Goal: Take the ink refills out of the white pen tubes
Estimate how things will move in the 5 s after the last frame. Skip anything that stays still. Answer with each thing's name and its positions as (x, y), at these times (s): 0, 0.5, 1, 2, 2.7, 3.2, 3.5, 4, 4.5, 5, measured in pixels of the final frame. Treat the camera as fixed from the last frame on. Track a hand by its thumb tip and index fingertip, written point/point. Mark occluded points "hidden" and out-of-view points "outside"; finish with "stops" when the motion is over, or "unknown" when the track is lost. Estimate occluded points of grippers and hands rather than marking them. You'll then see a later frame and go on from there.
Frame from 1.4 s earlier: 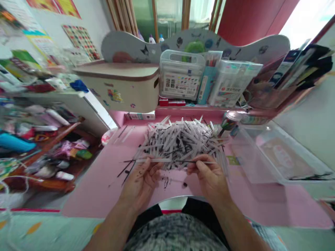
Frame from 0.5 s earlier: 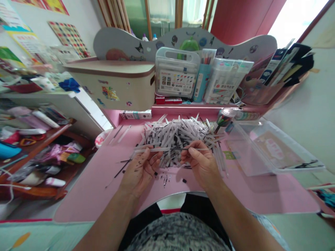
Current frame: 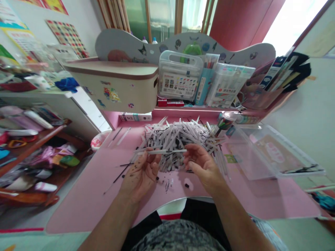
translucent white pen tube: (153, 153) (152, 154) (168, 167) (167, 167) (167, 166) (168, 167) (167, 166) (167, 169) (171, 174) (176, 180)
small black pen end plug: (187, 185) (188, 181) (190, 177) (189, 173) (187, 169) (188, 172) (188, 172) (189, 174) (190, 180) (198, 185)
left hand: (150, 153)/(150, 150) (148, 154)/(148, 150) (165, 169)/(166, 163) (165, 168)/(166, 163) (167, 168)/(167, 163) (168, 168)/(168, 165) (167, 167)/(167, 163) (167, 169)/(168, 166) (170, 174)/(171, 171) (180, 184)/(181, 179)
right hand: (186, 163)/(185, 149) (187, 185)/(185, 188) (190, 179)/(191, 176) (188, 176)/(189, 172) (190, 170)/(188, 172) (189, 172)/(188, 180) (189, 175)/(187, 175) (189, 179)/(187, 174) (193, 183)/(192, 188) (201, 186)/(197, 187)

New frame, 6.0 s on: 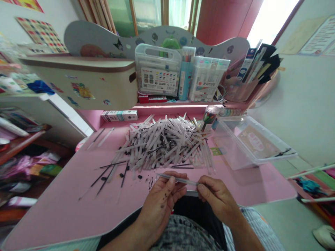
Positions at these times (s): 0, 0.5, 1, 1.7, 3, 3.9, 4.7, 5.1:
translucent white pen tube: (178, 180) (177, 177) (171, 182) (189, 174) (181, 172) (181, 173) (179, 178) (176, 173)
small black pen end plug: (194, 188) (190, 193) (177, 208) (209, 184) (200, 183) hidden hidden hidden
clear pen cap: hidden hidden hidden hidden (205, 161) (187, 160) (184, 168) (183, 159)
left hand: (177, 177)/(177, 177) (179, 171)/(179, 170) (173, 174)/(176, 174) (190, 173)/(186, 170) (181, 166)/(180, 169) (183, 177)/(190, 173) (180, 184)/(192, 175) (177, 179)/(185, 177)
right hand: (197, 184)/(200, 198) (195, 163)/(193, 167) (200, 155)/(196, 158) (195, 159)/(194, 162) (205, 162)/(204, 162) (187, 155)/(185, 158) (185, 160)/(183, 165) (185, 157)/(177, 159)

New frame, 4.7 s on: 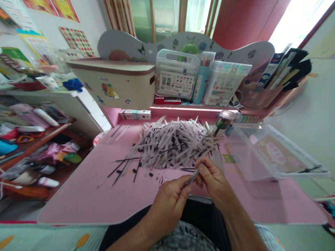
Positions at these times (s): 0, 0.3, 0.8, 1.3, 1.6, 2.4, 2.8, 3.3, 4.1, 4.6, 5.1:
translucent white pen tube: (191, 181) (188, 175) (194, 176) (285, 138) (268, 145) hidden hidden hidden hidden hidden hidden
clear pen cap: (197, 172) (195, 163) (209, 159) (301, 127) hidden hidden hidden hidden hidden hidden hidden
left hand: (192, 187)/(204, 179) (189, 181)/(196, 181) (181, 175)/(185, 171) (139, 173)/(139, 168) (137, 175)/(138, 171) (136, 175)/(136, 172) (135, 176)/(136, 172) (118, 169)/(119, 165) (110, 159)/(112, 159) (116, 157)/(118, 156) (113, 158)/(115, 159)
right hand: (198, 164)/(195, 169) (198, 161)/(189, 162) (210, 158)/(204, 161) (290, 123)/(301, 117) (263, 139)/(267, 136) (251, 149)/(248, 148) (258, 158)/(254, 157) (250, 131)/(256, 136) (204, 176)/(196, 172) (161, 195)/(163, 202) (157, 194)/(154, 199)

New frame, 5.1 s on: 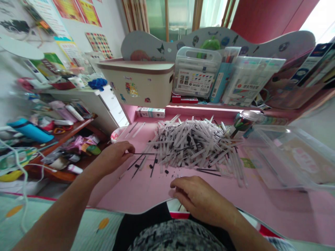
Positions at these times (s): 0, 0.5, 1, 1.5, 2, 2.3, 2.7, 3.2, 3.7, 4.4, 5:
thin black ink refill: (143, 153) (159, 174) (175, 176) (188, 173) (208, 158) (206, 157) (201, 155) (182, 159) hidden hidden hidden
translucent white pen tube: hidden hidden hidden hidden (158, 151) (164, 154) (163, 154) (158, 155) (147, 145) (145, 152) (156, 157)
small black pen end plug: (166, 172) (166, 172) (166, 172) (166, 172) (166, 172) (166, 172) (166, 172) (166, 172) (166, 172) (171, 166) (175, 160)
left hand: (132, 152)/(133, 154) (150, 171)/(154, 174) (151, 144)/(154, 143) (153, 145)/(156, 144) (162, 152)/(159, 148) (164, 155)/(163, 154) (165, 154)/(163, 152) (157, 156)/(158, 152) (140, 150)/(142, 146) (147, 153)/(144, 148) (160, 157)/(156, 153)
right hand: (175, 192)/(171, 196) (169, 180)/(163, 179) (177, 172)/(170, 173) (187, 164)/(189, 163) (208, 156)/(210, 155) (211, 157)/(213, 157) (203, 155)/(205, 154) (180, 161)/(181, 153) (168, 172)/(168, 175) (168, 171)/(166, 172) (177, 163)/(175, 161)

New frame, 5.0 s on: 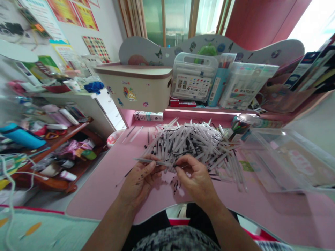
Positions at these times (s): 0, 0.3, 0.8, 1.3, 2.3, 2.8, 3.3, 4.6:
translucent white pen tube: (154, 162) (154, 162) (155, 163) (155, 163) (156, 164) (156, 164) (156, 162) (170, 176)
small black pen end plug: (174, 166) (174, 165) (174, 165) (174, 165) (176, 166) (175, 169) (172, 172) (160, 196)
left hand: (159, 163)/(155, 159) (159, 164)/(155, 159) (160, 165)/(157, 160) (161, 165)/(157, 161) (163, 166)/(159, 162) (163, 167)/(159, 163) (161, 165)/(156, 153) (172, 177)/(175, 171)
right hand: (177, 168)/(175, 167) (177, 168)/(175, 166) (176, 167)/(173, 166) (177, 168)/(175, 168) (178, 168)/(176, 167) (177, 171)/(176, 173) (175, 176)/(174, 179) (201, 157)/(197, 152)

